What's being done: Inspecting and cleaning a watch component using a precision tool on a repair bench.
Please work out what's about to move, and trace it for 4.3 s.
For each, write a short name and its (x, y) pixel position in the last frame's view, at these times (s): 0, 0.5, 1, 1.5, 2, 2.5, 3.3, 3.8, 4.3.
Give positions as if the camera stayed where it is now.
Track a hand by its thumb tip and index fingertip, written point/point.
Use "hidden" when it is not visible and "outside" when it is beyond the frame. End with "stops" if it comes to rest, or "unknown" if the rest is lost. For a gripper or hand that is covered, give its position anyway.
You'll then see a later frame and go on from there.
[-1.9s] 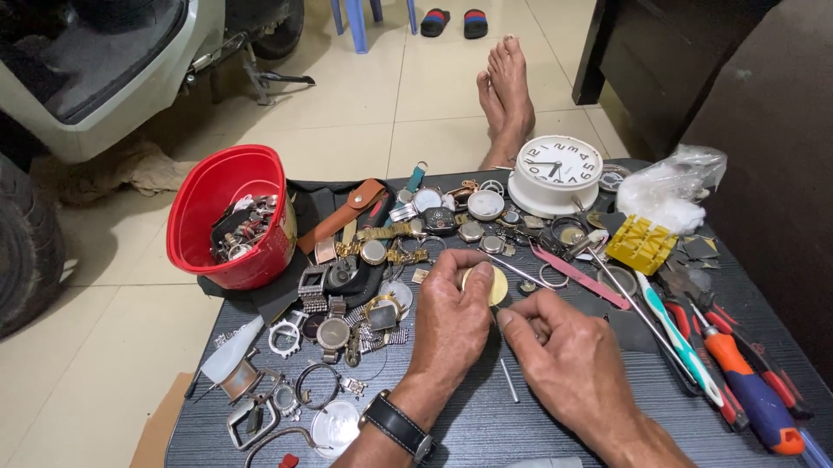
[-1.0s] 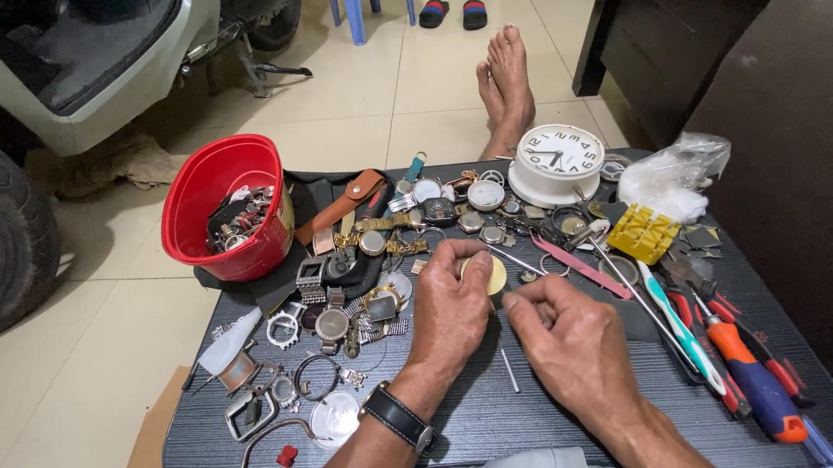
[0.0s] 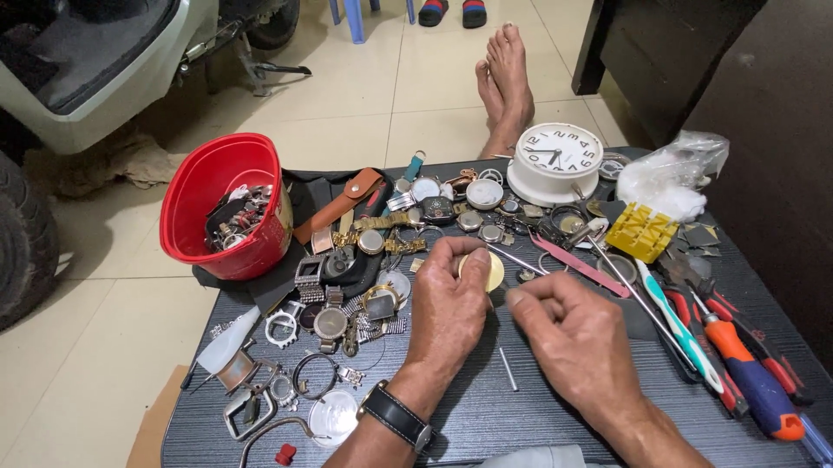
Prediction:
right hand: (518, 306)/(519, 307) (507, 313)/(510, 322) (508, 314)/(511, 321) (516, 301)/(521, 301) (514, 304)/(517, 310) (514, 309)/(517, 315) (519, 303)/(521, 308) (517, 306)/(520, 311) (511, 309)/(514, 315)

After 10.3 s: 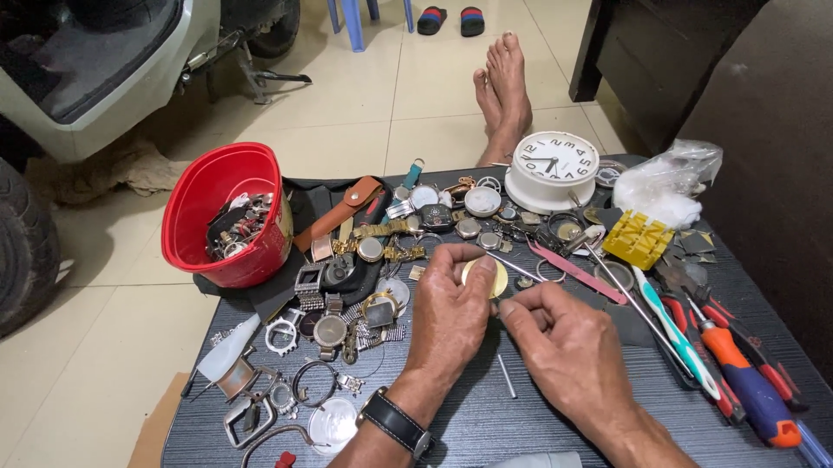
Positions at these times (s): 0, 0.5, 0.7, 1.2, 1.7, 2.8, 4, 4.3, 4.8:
round gold watch component: (487, 278) (498, 277) (506, 285) (494, 278) (500, 281) stops
small dark sandpaper piece: (495, 307) (516, 330) (517, 316) (499, 307) (499, 310) (504, 312) stops
left hand: (491, 267)/(486, 256) (494, 269)/(491, 258) (502, 277)/(508, 271) (488, 266)/(496, 258) (489, 268)/(503, 264) stops
right hand: (509, 315)/(511, 322) (515, 303)/(514, 308) (524, 294)/(523, 300) (514, 316)/(517, 317) (516, 314)/(519, 317) (519, 303)/(523, 311) (522, 309)/(523, 311) (521, 303)/(523, 309) (521, 299)/(523, 308)

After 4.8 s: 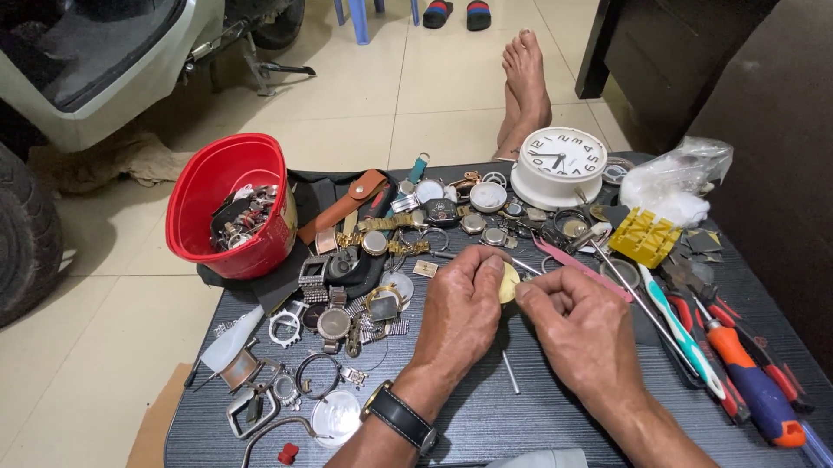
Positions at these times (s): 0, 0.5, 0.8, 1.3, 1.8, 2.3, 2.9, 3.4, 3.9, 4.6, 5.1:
round gold watch component: (506, 282) (505, 279) (503, 278) (501, 277) (502, 276) (494, 275) stops
left hand: (497, 264)/(510, 264) (494, 263)/(505, 259) (493, 264)/(502, 258) (492, 262)/(500, 260) (493, 260)/(496, 262) stops
right hand: (525, 295)/(526, 304) (523, 301)/(527, 307) (521, 309)/(520, 316) (517, 314)/(522, 321) (513, 307)/(513, 309) (516, 309)/(516, 312) (518, 306)/(518, 310) (515, 310)/(513, 316) (510, 313)/(510, 319) (517, 309)/(519, 320) (517, 312)/(517, 318)

